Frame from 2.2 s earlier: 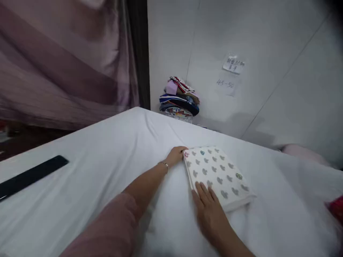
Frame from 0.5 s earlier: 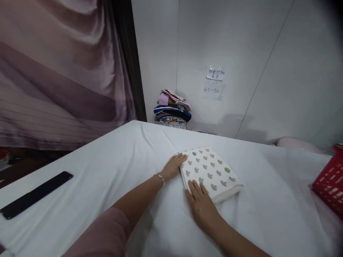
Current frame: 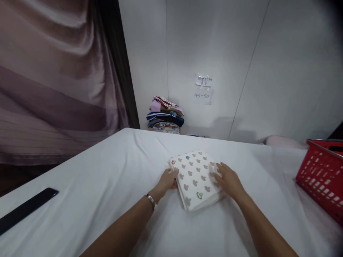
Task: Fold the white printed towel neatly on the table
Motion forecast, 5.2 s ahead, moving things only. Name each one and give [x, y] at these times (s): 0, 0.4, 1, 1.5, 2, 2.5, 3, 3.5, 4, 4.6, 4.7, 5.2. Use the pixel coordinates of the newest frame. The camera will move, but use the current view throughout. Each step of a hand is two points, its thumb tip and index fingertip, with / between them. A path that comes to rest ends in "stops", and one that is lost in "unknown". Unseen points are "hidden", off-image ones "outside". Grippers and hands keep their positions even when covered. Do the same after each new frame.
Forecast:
white printed towel: [196, 178] [195, 176] [187, 180] [189, 175] [190, 179] [185, 176] [185, 175] [197, 159] [194, 181] [201, 188] [203, 186] [200, 185]
left hand: [178, 169]/[172, 169] [175, 168]/[171, 160] [169, 167]/[167, 170] [179, 175]/[178, 166] [181, 182]/[181, 170] [187, 210]/[201, 192] [187, 196]/[196, 181] [182, 164]/[190, 151] unknown
right hand: [215, 174]/[215, 165] [215, 182]/[216, 169] [207, 181]/[208, 170] [190, 201]/[188, 182] [209, 176]/[205, 174] [205, 178]/[208, 168] [205, 174]/[208, 166] [211, 179]/[215, 158] [222, 167]/[214, 165] [213, 170]/[219, 159] [215, 164]/[219, 153] [214, 167]/[217, 161]

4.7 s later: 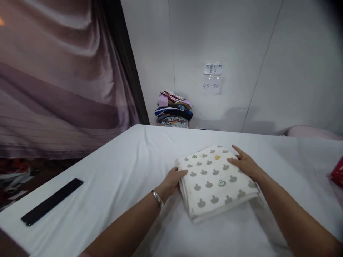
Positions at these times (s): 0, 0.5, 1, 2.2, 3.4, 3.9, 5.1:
white printed towel: [214, 181] [211, 179] [210, 171] [211, 167] stops
left hand: [190, 171]/[188, 168] [191, 172]/[187, 168] [185, 176]/[180, 169] [194, 176]/[196, 178] [192, 180]/[197, 178] [191, 177]/[194, 178] [192, 177]/[194, 179]
right hand: [228, 158]/[232, 147] [226, 161]/[230, 154] [223, 154]/[220, 151] [217, 187]/[216, 194] [217, 191]/[214, 193] [211, 193]/[211, 196] [214, 194]/[209, 194]

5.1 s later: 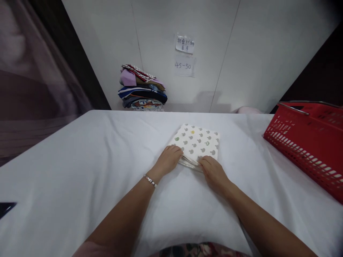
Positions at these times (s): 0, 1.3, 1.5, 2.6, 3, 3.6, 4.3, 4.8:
left hand: [181, 156]/[183, 158] [179, 159]/[179, 161] [179, 160]/[181, 159] [177, 155]/[174, 158] [189, 162]/[188, 161] [191, 162]/[190, 164] stops
right hand: [203, 164]/[198, 166] [201, 169]/[194, 164] [200, 169]/[194, 165] [210, 162]/[205, 161] [216, 162]/[209, 162] [211, 163]/[205, 161] stops

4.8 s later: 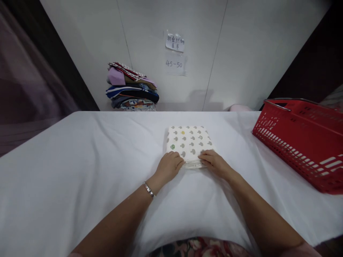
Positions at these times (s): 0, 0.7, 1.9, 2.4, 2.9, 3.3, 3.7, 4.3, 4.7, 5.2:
left hand: [184, 162]/[183, 165] [184, 162]/[182, 165] [184, 165]/[181, 168] [184, 164]/[180, 167] [172, 165]/[172, 165] [169, 170]/[169, 165] [173, 169]/[169, 165] [165, 170]/[166, 165] [166, 170]/[170, 162] [165, 169]/[170, 162]
right hand: [202, 160]/[196, 159] [203, 157]/[198, 158] [202, 163]/[200, 165] [201, 162]/[199, 164] [199, 166]/[192, 164] [199, 166]/[192, 164] [199, 166]/[192, 163] [200, 166]/[193, 163] [201, 165]/[196, 164] [216, 152]/[213, 152]

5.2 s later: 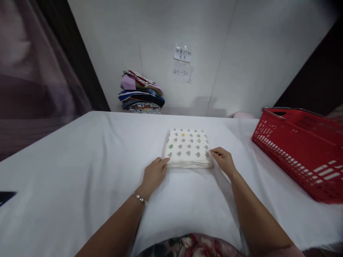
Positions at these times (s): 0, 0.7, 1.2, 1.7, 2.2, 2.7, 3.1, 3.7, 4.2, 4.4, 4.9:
left hand: [164, 165]/[169, 160] [165, 164]/[169, 159] [165, 165]/[170, 160] [165, 164]/[170, 160] [165, 164]/[170, 160] [165, 165]/[170, 160] [165, 166]/[170, 161] [165, 168]/[172, 164] [164, 169]/[171, 164] [164, 164]/[165, 159] [174, 142]/[168, 143]
right hand: [212, 153]/[209, 153] [207, 158]/[215, 165] [208, 158]/[214, 164] [210, 163]/[207, 161] [212, 159]/[209, 162] [213, 162]/[209, 164] [198, 162]/[196, 150] [192, 156]/[194, 148] [191, 147]/[194, 141] stops

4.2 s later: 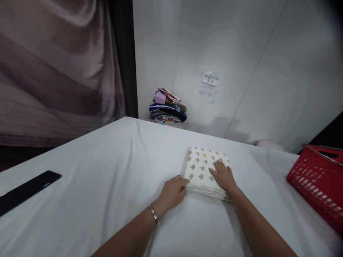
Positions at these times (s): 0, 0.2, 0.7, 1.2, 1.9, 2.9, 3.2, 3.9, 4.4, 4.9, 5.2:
white printed towel: [207, 171] [208, 171] [206, 171] [195, 170] [196, 172] [198, 168] stops
left hand: [183, 188]/[190, 184] [184, 183]/[185, 176] [195, 161]/[188, 160] [181, 159]/[175, 156] [191, 156]/[188, 149] [194, 174]/[193, 165] [189, 175]/[190, 166] [196, 188]/[195, 184] [196, 186]/[196, 184] [195, 182]/[193, 186] [195, 181]/[193, 185]
right hand: [211, 170]/[214, 163] [211, 170]/[214, 163] [213, 169]/[217, 163] [201, 167]/[202, 161] [197, 155]/[202, 149] [202, 184]/[202, 173] [202, 185]/[202, 174] [208, 188]/[204, 181] [209, 185]/[204, 186] stops

